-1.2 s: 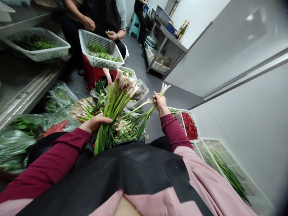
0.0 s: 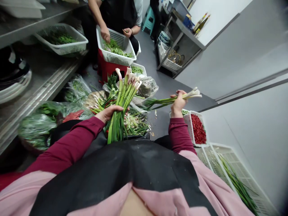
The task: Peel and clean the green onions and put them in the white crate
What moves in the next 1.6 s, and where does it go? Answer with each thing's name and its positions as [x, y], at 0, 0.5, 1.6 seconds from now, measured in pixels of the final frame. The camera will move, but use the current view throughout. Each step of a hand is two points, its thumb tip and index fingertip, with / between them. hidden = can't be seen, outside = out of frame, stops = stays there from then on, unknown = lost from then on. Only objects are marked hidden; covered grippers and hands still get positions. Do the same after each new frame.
small bunch of peeled green onions: [172, 100] [142, 115] [160, 103]
right hand: [180, 89]/[176, 91] [135, 106]/[138, 107] [168, 89]/[169, 92]

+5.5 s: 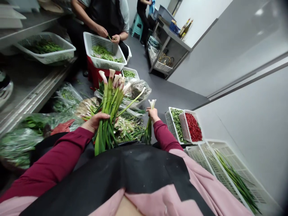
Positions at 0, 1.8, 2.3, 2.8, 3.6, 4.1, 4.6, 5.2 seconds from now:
large bunch of green onions: [108, 110] [119, 114] hidden hidden [119, 112] [116, 111] [110, 111] [112, 112]
small bunch of peeled green onions: [150, 121] [157, 112] [281, 170] [234, 176] stops
left hand: [109, 117]/[116, 115] [118, 123]/[121, 118] unknown
right hand: [145, 108]/[144, 107] [164, 98]/[161, 101] [272, 150]/[269, 148] [168, 121]/[167, 120] [128, 110]/[127, 110] [138, 103]/[136, 105] unknown

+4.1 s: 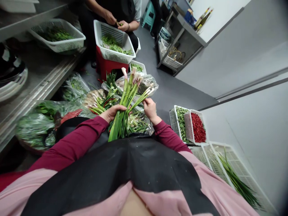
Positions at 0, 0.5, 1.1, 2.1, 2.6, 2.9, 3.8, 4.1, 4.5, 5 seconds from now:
left hand: [125, 110]/[131, 109] [120, 110]/[123, 110] [121, 109]/[130, 108] [123, 110]/[131, 109] [122, 110]/[130, 108] [122, 110]/[127, 108] [121, 109]/[127, 106] [121, 109]/[126, 107] [124, 111]/[127, 108] [121, 109]/[124, 107]

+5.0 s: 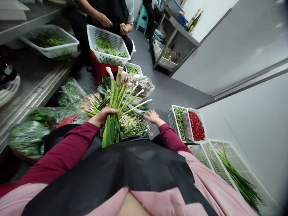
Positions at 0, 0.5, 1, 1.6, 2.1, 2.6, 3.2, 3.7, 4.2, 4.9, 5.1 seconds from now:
large bunch of green onions: [114, 107] [118, 109] [119, 110] [118, 109] [119, 110] [116, 109] [121, 110] [117, 110] [117, 109] [121, 111] [122, 112]
few peeled green onions: hidden hidden hidden [137, 115] [141, 112] [176, 97] [142, 105] [169, 91] [164, 93] [156, 96] [154, 98]
left hand: [118, 111]/[121, 109] [120, 113]/[127, 112] [122, 113]/[126, 113] [121, 113]/[126, 112] [122, 115]/[125, 115] [120, 114]/[123, 115] [124, 114]/[127, 114] [123, 114]/[125, 113] [121, 113]/[123, 112] [125, 115]/[127, 114] [125, 116]/[127, 114]
right hand: [145, 115]/[148, 113] [130, 105]/[132, 105] [132, 109]/[134, 108] [130, 108]/[133, 109] [134, 114]/[132, 112] [173, 91]/[170, 92] [135, 106]/[133, 109] [162, 90]/[160, 91] unknown

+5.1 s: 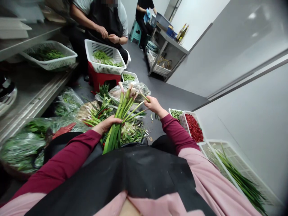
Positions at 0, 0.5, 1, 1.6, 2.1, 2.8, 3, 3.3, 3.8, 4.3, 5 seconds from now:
large bunch of green onions: [119, 118] [119, 118] [113, 115] [117, 116] [114, 115] [117, 117] [117, 116] [119, 116] [111, 118] [122, 120] [117, 120]
few peeled green onions: [150, 102] [154, 108] [170, 103] [132, 117] [146, 113] [133, 119] [139, 117] [138, 117] [147, 111] [142, 121] [151, 118]
left hand: [123, 121]/[124, 119] [122, 122]/[124, 120] [117, 120]/[119, 117] [121, 119]/[125, 118] [119, 119]/[122, 117] [121, 122]/[123, 121] [122, 120]/[124, 119] [125, 120]/[125, 119] [118, 120]/[116, 119] [129, 125]/[128, 123] [123, 126]/[120, 124]
right hand: [145, 102]/[145, 103] [150, 106]/[150, 106] [164, 101]/[164, 104] [125, 112]/[128, 114] [143, 111]/[139, 108] [126, 120]/[129, 122] [129, 116]/[133, 118] [130, 118]/[133, 119] [143, 111]/[143, 110] [140, 119]/[136, 121] [144, 112]/[143, 111]

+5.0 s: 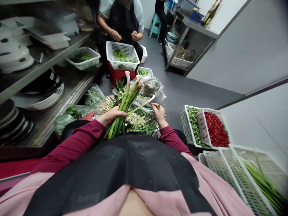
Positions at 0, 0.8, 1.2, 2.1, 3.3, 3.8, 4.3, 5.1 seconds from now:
large bunch of green onions: [123, 109] [131, 115] [130, 113] [126, 110] [125, 111] [126, 108] [124, 108] [120, 108]
few peeled green onions: [158, 112] [151, 111] [171, 104] [156, 111] [147, 114] [152, 111] [168, 112] [150, 106]
left hand: [127, 115]/[126, 113] [134, 119]/[135, 119] [134, 119]/[133, 118] [130, 114]/[130, 114] [129, 113]/[130, 112] [129, 113]/[131, 111] unknown
right hand: [151, 105]/[151, 104] [144, 112]/[142, 111] [168, 102]/[165, 100] [152, 108]/[152, 104] [142, 111]/[143, 109] [149, 107]/[148, 107] [167, 102]/[167, 104] [143, 108]/[143, 106]

